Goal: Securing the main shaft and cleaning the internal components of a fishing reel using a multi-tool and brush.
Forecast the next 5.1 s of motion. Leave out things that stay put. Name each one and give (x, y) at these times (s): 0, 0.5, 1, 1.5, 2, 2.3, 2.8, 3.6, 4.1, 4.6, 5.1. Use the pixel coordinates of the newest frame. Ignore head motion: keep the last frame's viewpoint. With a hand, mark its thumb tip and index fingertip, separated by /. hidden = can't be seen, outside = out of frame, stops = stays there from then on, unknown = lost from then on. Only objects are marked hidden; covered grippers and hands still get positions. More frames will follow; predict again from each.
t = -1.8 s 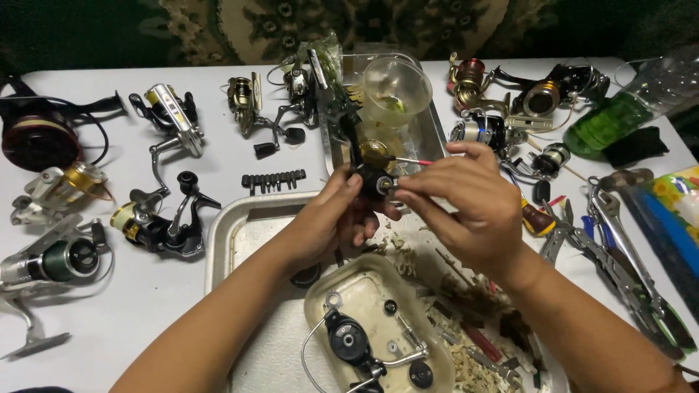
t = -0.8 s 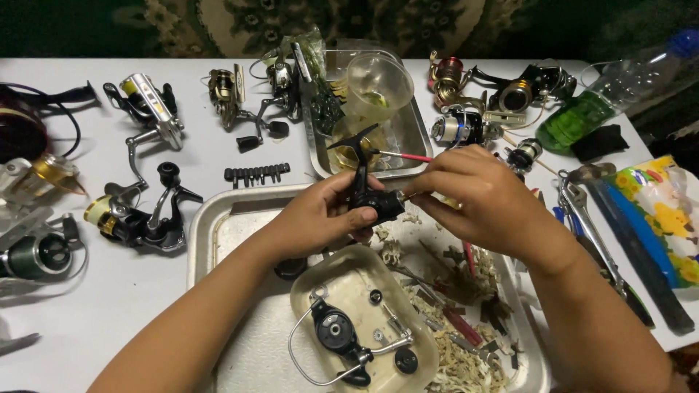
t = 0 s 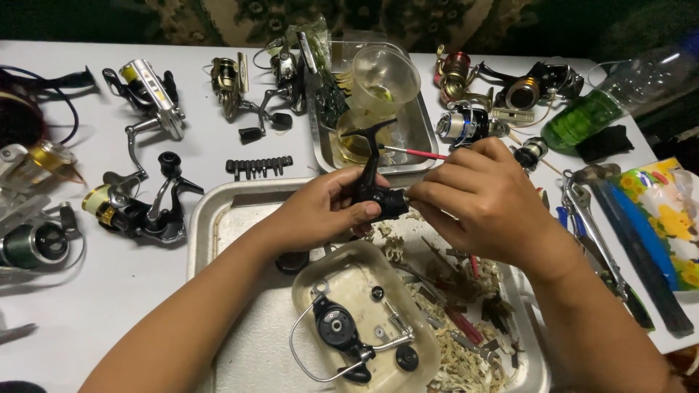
right hand: (410, 197)/(413, 194) (410, 197)/(414, 195) (406, 194)/(411, 194) (404, 201)/(411, 201) (402, 201)/(404, 203) (407, 208)/(408, 209) (405, 203)/(405, 202) (405, 204)/(407, 203) stops

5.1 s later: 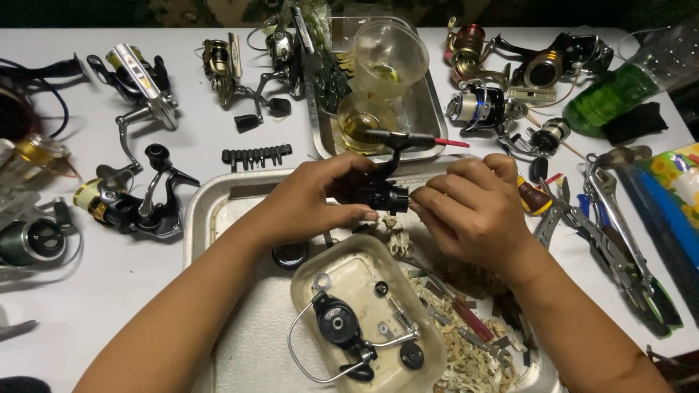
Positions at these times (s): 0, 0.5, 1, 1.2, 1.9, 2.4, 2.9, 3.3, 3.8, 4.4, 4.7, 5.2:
black fishing reel body with main shaft: (379, 194) (396, 199) (398, 201) (398, 200) (388, 193) (385, 192) (387, 195) (385, 194) (386, 198) (367, 209) (369, 212) (386, 220)
left hand: (371, 213)/(378, 170) (377, 218)/(389, 207) (374, 223)/(383, 211) (374, 217)/(386, 199) (381, 207)/(386, 166) (396, 207)/(394, 171) (394, 210)/(393, 173) (392, 211)/(393, 172) (394, 217)/(396, 176) (358, 243)/(354, 196) (359, 250)/(360, 197) (385, 246)/(387, 208)
right hand: (413, 197)/(416, 197) (430, 205)/(429, 203) (432, 207)/(432, 205) (431, 204)/(430, 202) (424, 198)/(427, 198) (424, 197)/(425, 197) (426, 200)/(425, 201) (424, 204)/(424, 205) (427, 208)/(424, 214) (440, 208)/(437, 203) (440, 209)/(435, 219) (442, 227)/(439, 245)

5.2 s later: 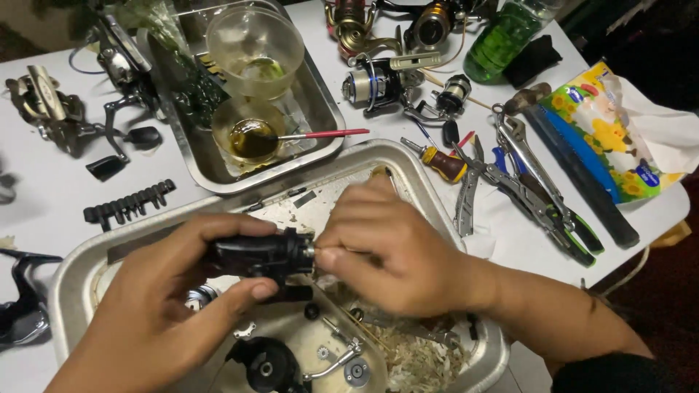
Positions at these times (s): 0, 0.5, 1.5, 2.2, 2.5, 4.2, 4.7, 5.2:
black fishing reel body with main shaft: (262, 254) (256, 253) (255, 246) (233, 250) (237, 237) hidden (265, 218) (248, 220)
left hand: (272, 282)/(272, 233) (271, 282)/(268, 233) (269, 273)/(266, 227) (250, 278)/(232, 218) (253, 266)/(242, 213) unknown
right hand: (322, 249)/(326, 267) (320, 250)/(324, 264) (314, 245)/(315, 232) (296, 246)/(300, 231) (292, 223)/(299, 215) (401, 270)/(344, 260) (328, 202)/(323, 198) (294, 217)/(295, 205)

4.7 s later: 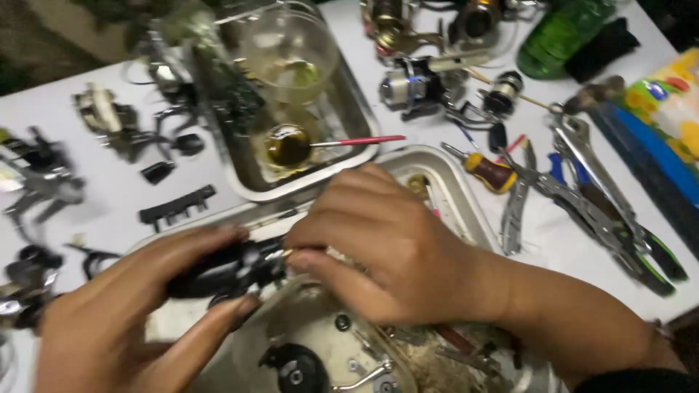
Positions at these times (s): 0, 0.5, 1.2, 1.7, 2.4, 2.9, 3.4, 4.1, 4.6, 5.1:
black fishing reel body with main shaft: (232, 271) (212, 275) (196, 270) (195, 271) (201, 267) (194, 263) (205, 263) (206, 256) (208, 259) (203, 284)
left hand: (247, 314)/(234, 237) (222, 302)/(229, 246) (212, 294)/(215, 243) (211, 294)/(213, 244) (221, 302)/(205, 233) (209, 302)/(202, 228) (214, 298)/(203, 228) (220, 293)/(202, 228) (226, 292)/(214, 216) (239, 306)/(251, 243)
right hand: (291, 262)/(291, 251) (262, 270)/(263, 257) (249, 261)/(260, 252) (249, 265)/(256, 251) (265, 248)/(261, 233) (267, 250)/(255, 231) (261, 250)/(264, 235) (262, 248)/(263, 233) (263, 250)/(262, 237) (238, 277)/(242, 270)

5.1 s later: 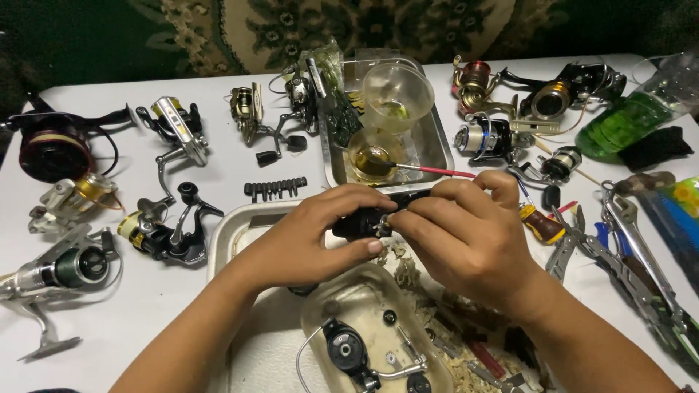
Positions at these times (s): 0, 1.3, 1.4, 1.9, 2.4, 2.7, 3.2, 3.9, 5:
black fishing reel body with main shaft: (364, 221) (371, 224) (371, 223) (365, 213) (313, 173) (328, 199) (308, 190) stops
crumpled dirty tissue scrap: (406, 272) (406, 272) (406, 272) (406, 272) (406, 272) (419, 270) (481, 259) (537, 301) (490, 294)
left hand: (381, 244)/(394, 207) (382, 238)/(382, 208) (381, 237)/(381, 206) (371, 224)/(373, 199) (344, 198)/(327, 158) (348, 215)/(332, 183) (329, 209)/(310, 176) (329, 208)/(310, 175) (325, 205)/(304, 173)
right hand: (398, 218)/(398, 216) (394, 225)/(399, 222) (393, 225)/(397, 221) (387, 225)/(390, 212) (440, 240)/(423, 218) (428, 272)/(411, 263) (492, 263)/(471, 241) (538, 303)/(532, 293) (506, 326)/(489, 302)

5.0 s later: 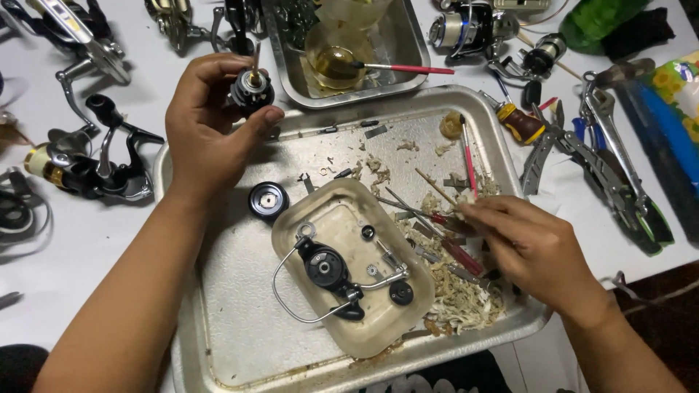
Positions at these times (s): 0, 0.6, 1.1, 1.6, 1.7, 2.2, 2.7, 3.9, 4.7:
black fishing reel body with main shaft: (249, 91) (236, 82) (236, 86) (238, 85) (238, 87) (332, 105) (355, 128) (372, 148) (374, 152)
small metal washer: (306, 230) (306, 230) (309, 230) (312, 230) (327, 216) (415, 117) (440, 77) (392, 140) (389, 145)
crumpled dirty tissue scrap: (467, 199) (425, 208) hidden hidden hidden hidden hidden hidden hidden
left hand: (277, 108)/(246, 68) (268, 104)/(233, 63) (268, 104)/(234, 62) (269, 106)/(232, 67) (270, 106)/(233, 67) (352, 130)/(338, 87) (381, 151)/(365, 112) (390, 178)/(376, 124) (391, 180)/(365, 127)
right hand: (483, 228)/(466, 206) (441, 228)/(429, 205) (319, 233)/(313, 233) (323, 231)/(319, 224) (337, 214)/(332, 210) (426, 113)/(433, 111) (447, 88)/(456, 87) (393, 158)/(403, 151) (399, 163)/(415, 78)

